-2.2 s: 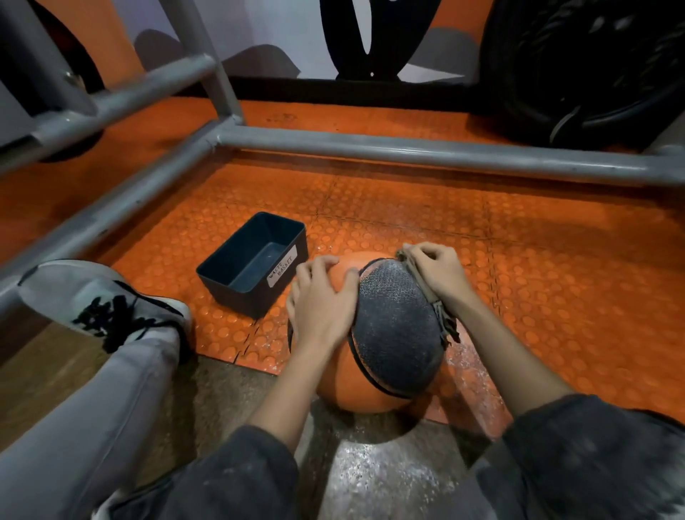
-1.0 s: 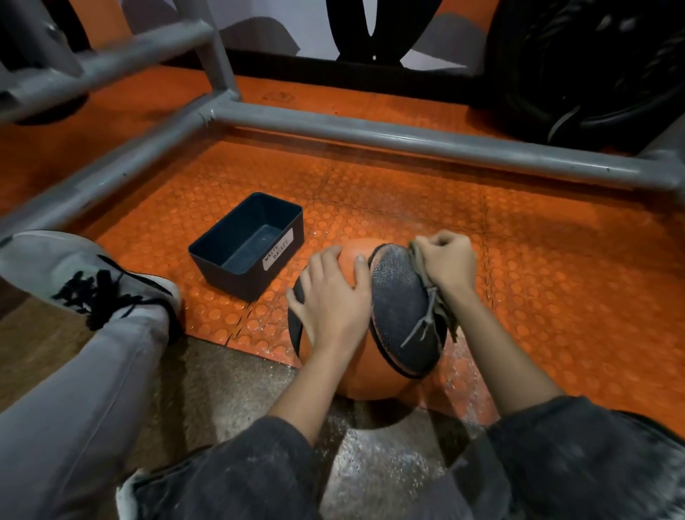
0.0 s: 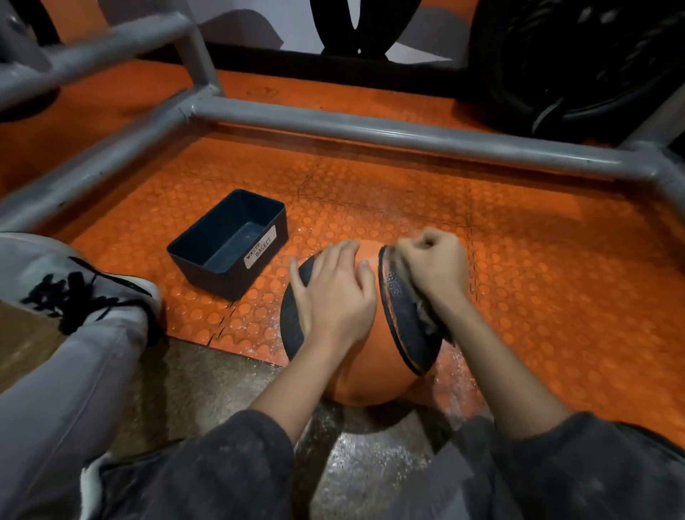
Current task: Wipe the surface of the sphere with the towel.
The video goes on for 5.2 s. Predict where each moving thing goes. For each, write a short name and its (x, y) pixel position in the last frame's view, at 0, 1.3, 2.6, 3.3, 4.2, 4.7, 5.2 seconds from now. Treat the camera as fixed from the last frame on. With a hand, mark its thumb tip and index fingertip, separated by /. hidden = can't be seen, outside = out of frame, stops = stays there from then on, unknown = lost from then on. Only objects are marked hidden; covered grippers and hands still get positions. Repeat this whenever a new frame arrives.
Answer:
olive green towel: (415, 292) (421, 280) (406, 287) (400, 282) (429, 270) (407, 280) (341, 264)
left hand: (362, 259)/(358, 236) (357, 261)/(351, 237) (361, 257)/(356, 234) (352, 243)/(350, 228) (363, 248)/(359, 229) (397, 275)/(382, 265) (329, 221)/(327, 208)
right hand: (398, 243)/(408, 261) (397, 232)/(406, 248) (384, 238)/(399, 256) (378, 234)/(393, 252) (402, 233)/(413, 247) (428, 227)/(408, 227) (380, 248)/(375, 242)

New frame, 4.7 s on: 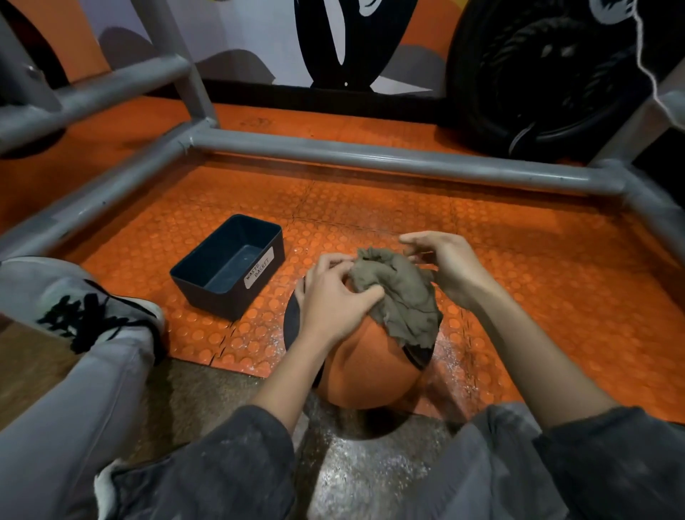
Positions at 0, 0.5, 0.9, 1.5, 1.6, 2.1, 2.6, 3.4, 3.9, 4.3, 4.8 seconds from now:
orange and black medicine ball: (363, 330) (358, 330) (364, 311) (360, 323) (367, 321) (371, 327) (367, 328) (377, 326) stops
olive green towel: (398, 292) (337, 280) (361, 299) (316, 279) (331, 280) (314, 293) (317, 298) (311, 303) (304, 311) (361, 292) (337, 291)
left hand: (388, 287)/(375, 279) (325, 241)/(322, 229) (359, 315)/(362, 292) (318, 260)/(325, 264) (336, 260)/(338, 261) (317, 270)/(324, 264) (315, 273)/(321, 269) (310, 277)/(317, 276) (305, 281)/(316, 286) (365, 268)/(367, 271) (339, 258)/(343, 261)
right hand: (415, 243)/(397, 244) (372, 264)/(367, 259) (381, 233)/(372, 240) (361, 265)/(357, 252) (370, 257)/(367, 244) (383, 260)/(370, 250) (379, 257)/(367, 249) (390, 257)/(377, 248) (387, 257)/(375, 250) (393, 245)/(385, 240) (388, 254)/(378, 246)

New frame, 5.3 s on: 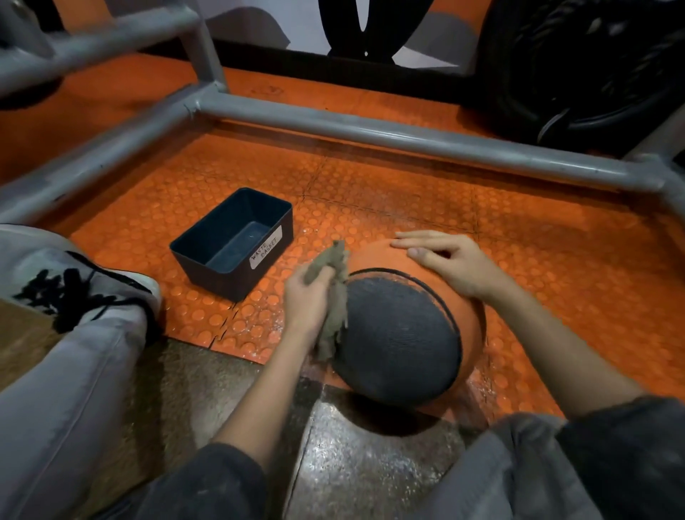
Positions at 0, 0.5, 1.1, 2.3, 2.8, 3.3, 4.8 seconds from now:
orange and black medicine ball: (407, 322) (407, 314) (410, 314) (408, 315) (403, 342) (405, 317) (415, 323)
olive green towel: (334, 296) (387, 295) (393, 295) (384, 299) (338, 278) (393, 305) (422, 300)
left hand: (335, 264)/(342, 263) (389, 269)/(390, 266) (402, 293)/(401, 282) (390, 292)/(387, 275) (348, 258)/(351, 267) (400, 299)/(394, 280) (430, 287)/(423, 272)
right hand: (401, 253)/(388, 243) (398, 225)/(396, 226) (403, 227)/(405, 228) (390, 227)/(394, 242) (376, 273)/(362, 262) (387, 227)/(391, 235) (423, 234)/(415, 255)

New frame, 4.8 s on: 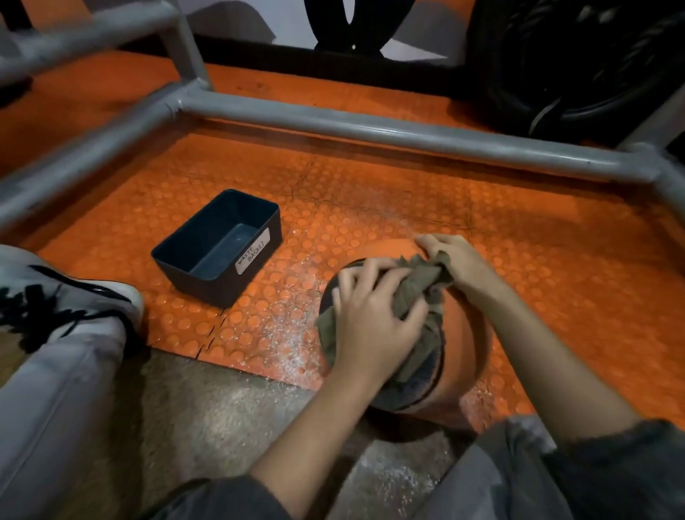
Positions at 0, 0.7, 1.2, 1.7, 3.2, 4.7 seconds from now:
orange and black medicine ball: (407, 327) (404, 328) (391, 341) (394, 314) (394, 311) (394, 305)
olive green towel: (412, 306) (387, 298) (319, 279) (372, 309) (324, 274) (330, 281)
left hand: (420, 292)/(413, 276) (390, 282)/(386, 274) (327, 263)/(339, 271) (371, 295)/(365, 281) (323, 249)/(338, 256) (323, 256)/(327, 256)
right hand: (413, 235)/(405, 257) (420, 233)/(419, 239) (365, 305)/(355, 256) (379, 234)/(393, 224) (348, 260)/(356, 231) (360, 238)/(375, 217)

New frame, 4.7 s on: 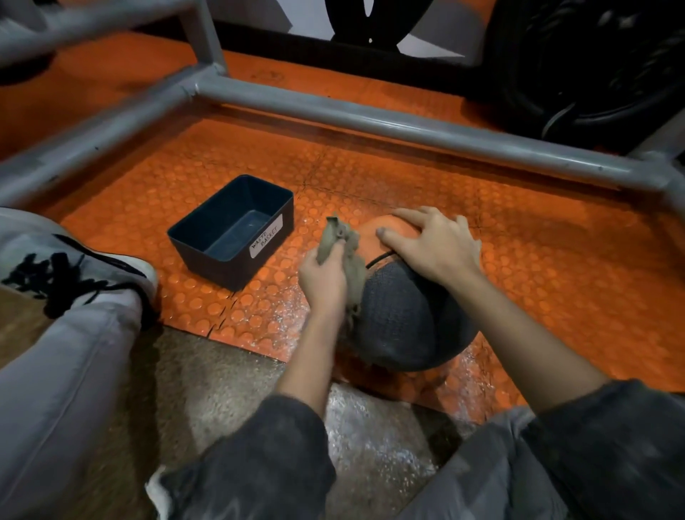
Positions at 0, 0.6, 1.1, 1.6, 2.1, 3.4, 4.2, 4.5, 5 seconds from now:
orange and black medicine ball: (407, 293) (407, 291) (399, 295) (398, 284) (394, 298) (399, 307) (396, 297) (397, 300) (398, 305)
olive green towel: (345, 266) (335, 259) (323, 271) (328, 262) (348, 240) (346, 236) (371, 266) (355, 237) (330, 246)
left hand: (339, 241)/(343, 241) (331, 247)/(338, 249) (322, 250)/(326, 247) (329, 252)/(331, 241) (354, 218)/(357, 224) (349, 222)/(342, 241) (374, 229)/(362, 243) (360, 206)/(349, 218) (338, 222)/(332, 241)
right hand: (378, 225)/(392, 206) (379, 224)/(400, 205) (384, 240)/(403, 213) (373, 223)/(383, 201) (369, 233)/(366, 218) (394, 240)/(380, 228) (401, 222)/(386, 213) (400, 231)/(384, 219) (404, 242)/(387, 230)

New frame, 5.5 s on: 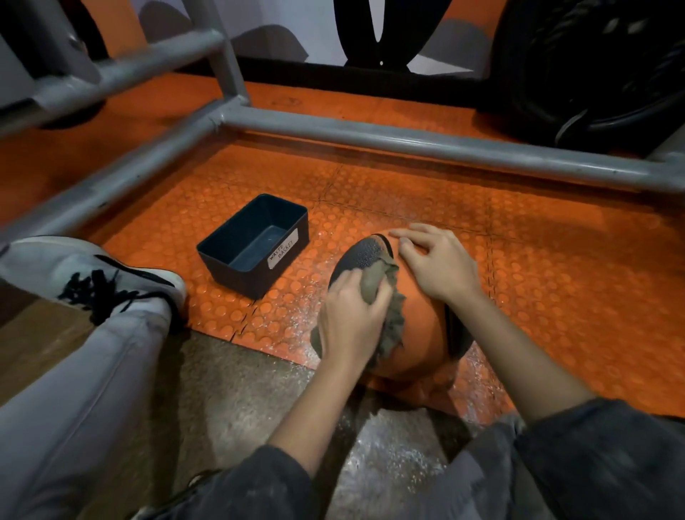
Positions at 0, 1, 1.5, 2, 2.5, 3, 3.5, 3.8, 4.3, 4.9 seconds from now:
orange and black medicine ball: (400, 305) (396, 301) (403, 305) (397, 303) (397, 306) (404, 295) (401, 299) (409, 295) (419, 294) (412, 296)
olive green towel: (381, 300) (355, 286) (357, 262) (355, 288) (337, 259) (378, 266) (331, 302) (339, 306) (352, 292) (377, 271)
left hand: (385, 275)/(374, 292) (366, 256)/(362, 252) (372, 230)/(369, 234) (366, 259)/(363, 252) (361, 236)/(358, 246) (394, 228)/(392, 239) (323, 269)/(329, 276) (329, 266)/(334, 271) (343, 252)/(348, 261) (376, 222)/(374, 230)
right hand: (401, 236)/(388, 229) (386, 232)/(373, 227) (400, 236)/(388, 227) (385, 231)/(372, 227) (401, 242)/(386, 234) (402, 220)/(392, 219) (404, 225)/(392, 221) (417, 224)/(404, 221) (434, 228)/(418, 223) (420, 226)/(408, 222)

